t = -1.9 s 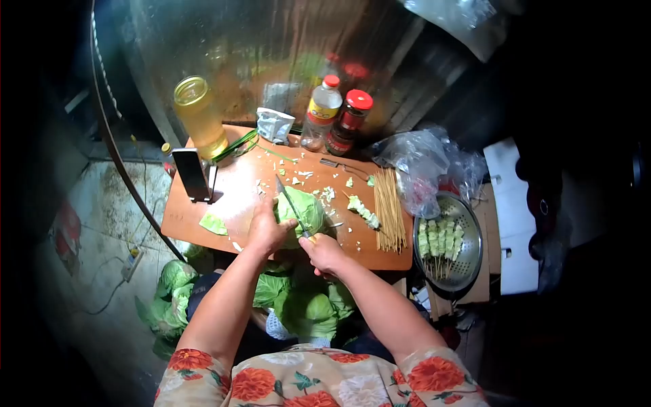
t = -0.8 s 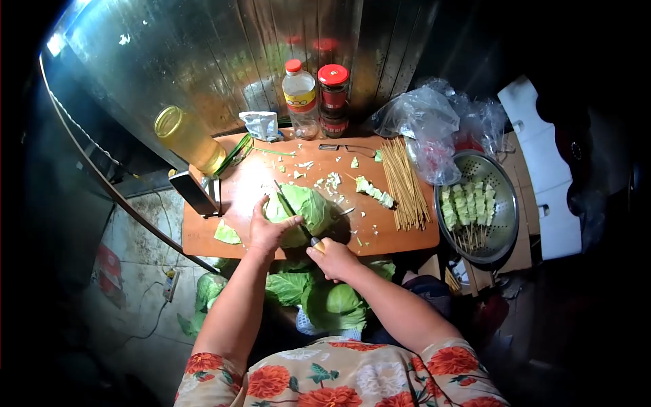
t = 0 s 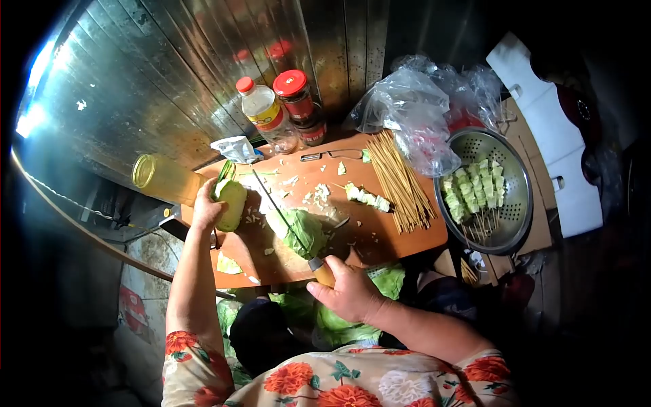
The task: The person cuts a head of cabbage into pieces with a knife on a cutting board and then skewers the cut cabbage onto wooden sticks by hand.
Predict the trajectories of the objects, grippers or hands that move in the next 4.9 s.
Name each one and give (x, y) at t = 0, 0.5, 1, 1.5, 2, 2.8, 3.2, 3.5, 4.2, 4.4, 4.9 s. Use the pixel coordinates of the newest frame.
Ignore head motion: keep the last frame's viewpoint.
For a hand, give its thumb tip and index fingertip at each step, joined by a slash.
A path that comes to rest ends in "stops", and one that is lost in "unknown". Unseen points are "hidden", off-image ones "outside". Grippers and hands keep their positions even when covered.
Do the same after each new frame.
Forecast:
cleaver with wooden handle: (290, 226) (312, 210) (316, 227) (299, 267) (298, 265) (285, 236) (285, 239) (291, 247) (270, 270) (270, 263) (273, 260)
head of cabbage (main piece): (301, 231) (301, 231) (295, 243) (293, 241) (295, 237) (291, 229) (307, 222) stops
small cabbage wedge: hidden hidden hidden hidden hidden hidden (278, 241) (264, 248) (272, 259) (271, 259) (242, 252)
left hand: (226, 205)/(220, 179) (290, 248)/(283, 220) (276, 240)/(269, 233) (269, 239)/(264, 233) (270, 233)/(263, 231) (269, 227)/(271, 232) (260, 230)/(263, 231) (253, 251)/(242, 244) (269, 275)/(250, 256) (267, 272)/(250, 254) (229, 263)/(222, 246)
right hand: (311, 287)/(323, 272) (325, 279)/(334, 263) (342, 292)/(349, 279) (329, 312)/(341, 305) (329, 309)/(341, 299) (305, 273)/(321, 268) (304, 268)/(319, 260) (310, 281)/(325, 279) (298, 303)/(313, 290) (297, 293)/(314, 286) (299, 291)/(314, 284)

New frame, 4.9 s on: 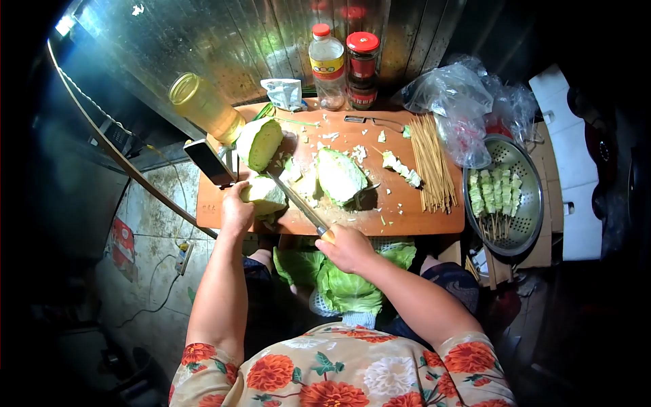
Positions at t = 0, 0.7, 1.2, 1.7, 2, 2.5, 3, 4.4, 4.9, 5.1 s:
cleaver with wooden handle: (301, 206) (374, 155) (410, 160) (407, 160) (384, 171) (345, 199) (369, 227) (354, 181) (342, 177) (355, 180)
head of cabbage (main piece): (341, 176) (341, 177) (341, 179) (346, 190) (300, 184) (284, 166) (300, 179) (331, 188) (302, 177) (302, 180)
small cabbage wedge: (263, 195) (247, 201) stops
left hand: (250, 202)/(246, 183) (318, 186)/(315, 184) (326, 178)/(302, 154) (342, 186)/(325, 170) (296, 181)/(277, 161) (277, 167)/(259, 147) (298, 178)/(282, 155) (338, 202)/(321, 183) (300, 181)/(285, 168) (297, 189)/(279, 178)
right hand: (320, 243)/(335, 240) (362, 226)/(370, 219) (381, 226)/(390, 225) (387, 219)/(396, 214) (391, 212)/(399, 206) (383, 229)/(386, 216) (414, 260)/(407, 248) (367, 233)/(375, 225) (368, 226)/(373, 210) (387, 220)/(391, 210)

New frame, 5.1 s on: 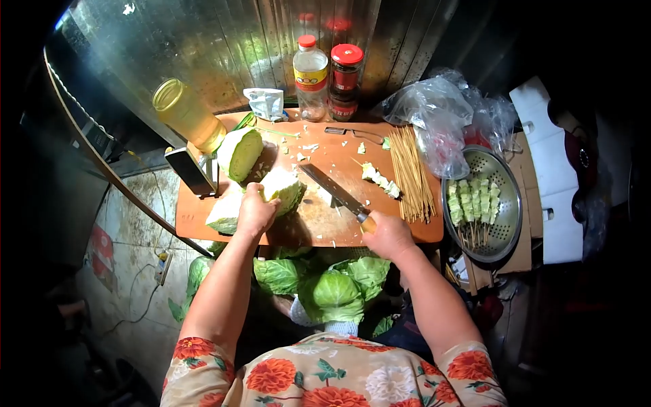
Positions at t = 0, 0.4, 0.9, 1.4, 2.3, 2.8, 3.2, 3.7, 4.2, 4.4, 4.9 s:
cleaver with wooden handle: (337, 192) (348, 258) (345, 194) (318, 186) (318, 186) (318, 186) (318, 186) (340, 195) (341, 211) (340, 208) (333, 206)
head of cabbage (main piece): (282, 191) (284, 197) (294, 207) (307, 219) (309, 221) (305, 205) (276, 181) (266, 182) stops
pale cabbage heart chunk: hidden hidden hidden hidden hidden (340, 191) (319, 214) (323, 221) (322, 214) stops
left hand: (277, 200)/(259, 189) (285, 205)/(261, 199) (279, 196)/(267, 177) (295, 226)/(289, 210) (298, 224)/(289, 204) (286, 211)/(279, 197) (276, 201)/(264, 176) (323, 227)/(315, 219) (326, 220)/(311, 216) stops
right hand: (367, 231)/(371, 221) (400, 271)/(393, 259) (373, 232)/(378, 225) (326, 231)/(324, 212) (313, 226)/(312, 208) (344, 192)/(343, 181) (318, 234)/(309, 223) (366, 233)/(366, 208) (343, 258)/(348, 247) (340, 260)/(346, 249) (334, 252)/(340, 241)

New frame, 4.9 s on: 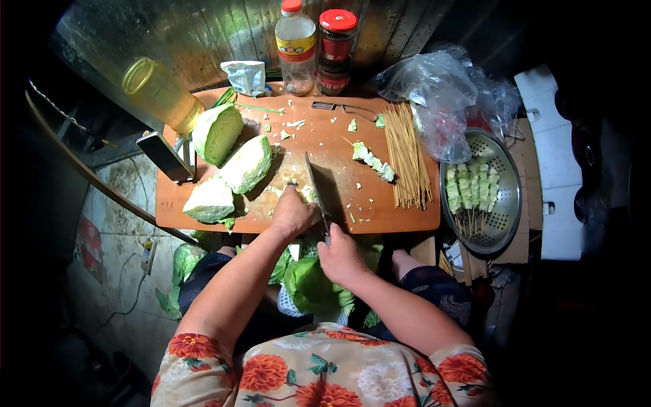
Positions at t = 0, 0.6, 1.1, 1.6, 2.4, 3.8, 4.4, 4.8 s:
cleaver with wooden handle: (318, 197) (340, 197) (338, 208) (342, 192) (330, 205) (317, 210) (316, 200) (335, 187)
left hand: (308, 204)/(296, 199) (311, 205)/(306, 181) (298, 197)/(305, 194) (301, 204)/(299, 192) (306, 203)/(301, 198) (301, 201)/(294, 200) (307, 217)/(307, 214) (281, 178)/(281, 174)
right hand: (321, 242)/(328, 230) (343, 241)/(349, 228) (360, 248)/(355, 229) (346, 234)/(350, 225) (342, 252)/(347, 237) (333, 255)/(338, 249) (331, 241)/(335, 235) (341, 226)/(348, 223)

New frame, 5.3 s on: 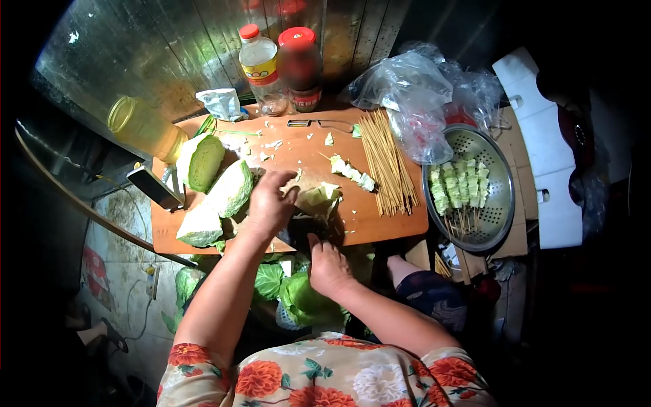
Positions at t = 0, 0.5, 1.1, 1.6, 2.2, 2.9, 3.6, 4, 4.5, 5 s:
cleaver with wooden handle: (302, 231) (286, 232) stops
pale cabbage heart chunk: hidden (316, 197) (275, 175) (235, 167) (260, 171) (254, 167) hidden hidden hidden hidden
wooden skewer with cabbage pieces: (353, 173) (353, 173) (335, 174) (277, 215) (284, 204) (278, 202) (430, 127) (457, 186) (449, 184) (449, 186)
left hand: (295, 190)/(292, 176) (319, 202)/(309, 195) (277, 177)/(274, 170) (233, 170)/(231, 162) (251, 178)/(253, 166) (240, 173)/(240, 158) (312, 216)/(311, 177) (341, 239)/(345, 212) (342, 241)/(346, 215) (255, 191)/(253, 173)
right hand: (314, 261)/(315, 239) (351, 215)/(355, 204) (357, 202)/(360, 201) (308, 249)/(312, 243) (304, 246)/(312, 247) (304, 250)/(312, 243) (431, 184)/(434, 182) (462, 216)/(466, 216) (453, 215)/(458, 215) (351, 243)/(356, 229)

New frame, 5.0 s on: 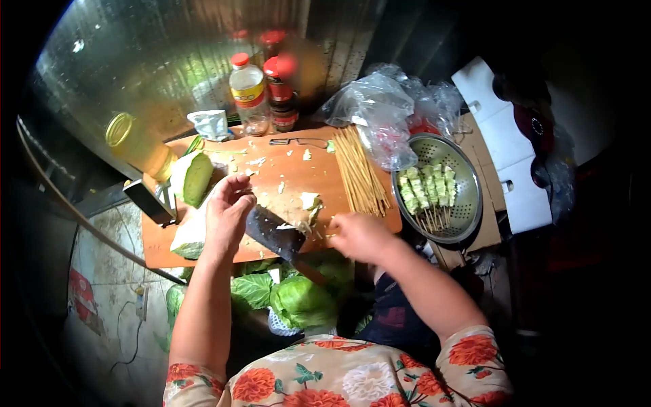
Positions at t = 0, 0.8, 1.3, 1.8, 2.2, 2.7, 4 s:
cleaver with wooden handle: (279, 236) (276, 229) (311, 220) (293, 215) (295, 209) (291, 207) (281, 203)
head of cabbage (main piece): (220, 204) (228, 202) (259, 217) (267, 216) (270, 215) (265, 217) (271, 215)
left hand: (250, 195)/(247, 181) (220, 204)/(199, 190) (250, 209)/(238, 201) (264, 207)/(252, 196) (269, 203)/(255, 193) (259, 207)/(250, 200) (265, 207)/(253, 200)
right hand: (334, 238)/(337, 227) (306, 264)/(302, 240) (328, 258)/(331, 241) (313, 252)/(316, 238) (314, 245)/(318, 244) (308, 241)/(311, 238) (308, 240)/(311, 236)

